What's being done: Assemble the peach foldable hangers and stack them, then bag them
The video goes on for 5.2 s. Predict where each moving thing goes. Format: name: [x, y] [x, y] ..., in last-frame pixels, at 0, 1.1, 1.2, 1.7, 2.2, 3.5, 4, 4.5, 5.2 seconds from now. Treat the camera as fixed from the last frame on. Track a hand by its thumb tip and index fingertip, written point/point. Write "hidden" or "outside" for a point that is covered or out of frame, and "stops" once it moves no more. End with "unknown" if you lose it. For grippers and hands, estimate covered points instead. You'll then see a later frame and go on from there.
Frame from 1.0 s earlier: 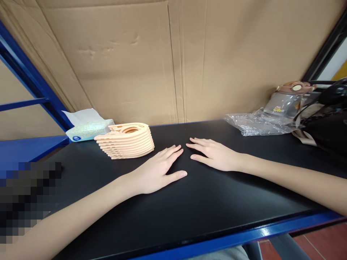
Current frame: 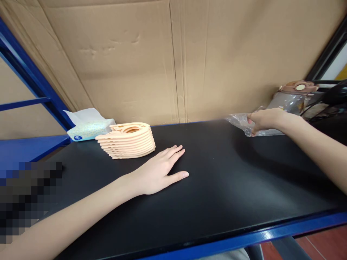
clear plastic bag: hidden [213, 150] [212, 149] [219, 164] [218, 171] [205, 177] [205, 179] [204, 178] [204, 181]
left hand: [187, 174]/[184, 151] [168, 152]/[173, 150] [168, 152]/[172, 149] [167, 152]/[169, 151] [184, 183]/[181, 162] [167, 208]/[164, 156] [166, 209]/[166, 158] [166, 209]/[167, 155] [155, 151]/[162, 146]

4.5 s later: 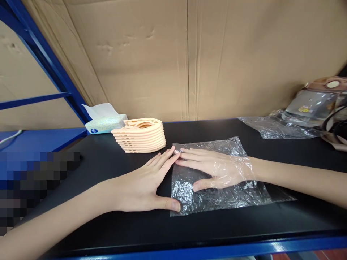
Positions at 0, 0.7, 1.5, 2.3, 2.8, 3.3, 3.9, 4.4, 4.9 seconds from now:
clear plastic bag: [220, 178] [220, 181] [222, 190] [231, 192] [216, 182] [212, 180] [207, 176] stops
left hand: [178, 205]/[179, 151] [169, 146]/[174, 142] [183, 154]/[176, 139] [183, 186]/[181, 148] [167, 199]/[174, 163] [165, 201]/[173, 165] [166, 203]/[171, 160] [140, 131]/[144, 112] [144, 126]/[143, 111]
right hand: [194, 194]/[178, 161] [196, 201]/[175, 168] [208, 204]/[183, 174] [244, 202]/[216, 166] [228, 191]/[207, 161] [230, 190]/[210, 160] [238, 187]/[215, 164] [255, 168]/[235, 158] [231, 151]/[218, 144]

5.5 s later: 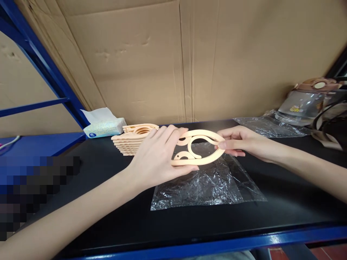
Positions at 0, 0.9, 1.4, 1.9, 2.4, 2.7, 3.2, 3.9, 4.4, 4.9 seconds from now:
peach foldable hanger: [198, 147] [197, 147] [197, 150] [199, 150] [206, 153] [218, 142] [244, 151] [215, 155] [200, 156] [190, 156]
left hand: [196, 166]/[186, 132] [186, 164]/[184, 130] [187, 169]/[190, 129] [186, 165]/[188, 132] [196, 170]/[195, 136] [196, 173]/[192, 131] [192, 173]/[192, 144] [191, 174]/[190, 147] [193, 176]/[191, 150] [195, 176]/[195, 149]
right hand: [217, 144]/[220, 152] [216, 148]/[214, 154] [216, 151]/[213, 158] [217, 151]/[213, 157] [213, 174]/[202, 133] [223, 158]/[213, 123] [249, 159]/[232, 137] [230, 164]/[215, 139] [216, 162]/[208, 139] [207, 160]/[205, 138]

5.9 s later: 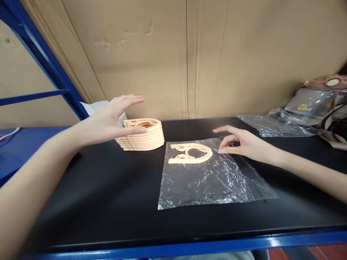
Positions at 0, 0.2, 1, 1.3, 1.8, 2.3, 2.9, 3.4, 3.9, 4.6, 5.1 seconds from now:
peach foldable hanger: [142, 123] [142, 123] [142, 123] [172, 124] [220, 155] [255, 155] [229, 171] [209, 173] [203, 176] [193, 174] [192, 174]
left hand: [146, 128]/[144, 100] [135, 131]/[134, 108] [137, 130]/[137, 109] [169, 143]/[163, 102] [207, 176]/[202, 132] [176, 174]/[176, 170] [182, 175]/[185, 161] [181, 184]/[181, 157] [183, 191]/[190, 155] [185, 191]/[189, 154] [176, 185]/[181, 147]
right hand: [220, 151]/[213, 134] [219, 153]/[210, 135] [224, 145]/[214, 135] [233, 133]/[224, 121] [228, 175]/[212, 135] [266, 166]/[239, 138] [246, 182]/[217, 138] [233, 184]/[208, 142] [232, 178]/[207, 142] [219, 178]/[205, 141] [223, 160]/[213, 131]

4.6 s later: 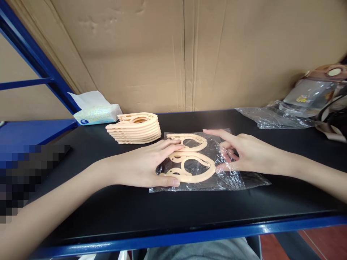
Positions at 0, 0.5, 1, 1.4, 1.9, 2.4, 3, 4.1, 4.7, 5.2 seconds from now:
peach foldable hanger: [137, 119] [137, 119] [137, 119] [137, 119] [137, 119] [137, 119] [135, 119] [200, 140] [208, 143] [250, 120]
left hand: [180, 183]/[185, 146] [170, 177]/[177, 139] [168, 180]/[173, 143] [169, 179]/[174, 143] [170, 179]/[174, 143] [140, 123]/[140, 102] [129, 127]/[132, 111] [188, 162]/[187, 119] [193, 161]/[190, 127] [175, 147]/[186, 132]
right hand: [215, 170]/[202, 133] [220, 151]/[210, 122] [220, 154]/[207, 122] [220, 155]/[207, 124] [220, 154]/[207, 124] [225, 134]/[218, 117] [226, 133]/[218, 119] [221, 141]/[216, 149] [218, 165]/[210, 121] [253, 130]/[245, 101]

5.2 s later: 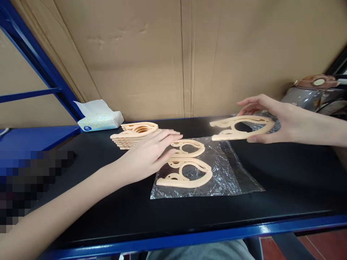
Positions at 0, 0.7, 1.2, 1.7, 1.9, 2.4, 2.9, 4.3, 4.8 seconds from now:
clear plastic bag: [200, 168] [214, 178] [213, 176] [218, 179] [219, 181] [219, 180] [219, 180] [218, 176] [218, 176]
peach foldable hanger: [185, 149] [193, 154] [198, 157] hidden hidden hidden hidden hidden hidden
peach foldable hanger: [185, 173] [196, 182] [206, 185] [210, 188] [211, 189] [212, 189] [211, 188] [201, 183] [201, 183]
peach foldable hanger: [243, 127] [239, 150] [208, 151] [199, 154] [197, 156] [197, 157] [196, 156] [195, 153] [195, 153]
left hand: [175, 152]/[185, 138] [180, 161]/[191, 160] [175, 151]/[184, 150] [175, 152]/[186, 148] [174, 154]/[185, 150] [174, 153]/[185, 149] [172, 150]/[187, 148] [132, 135]/[135, 112] [138, 135]/[139, 123]
right hand: [246, 136]/[238, 109] [249, 160]/[233, 138] [223, 162]/[213, 138] [218, 155]/[210, 134] [216, 155]/[209, 134] [218, 158]/[206, 134] [218, 160]/[206, 136] [231, 128]/[224, 126] [230, 129]/[224, 124]

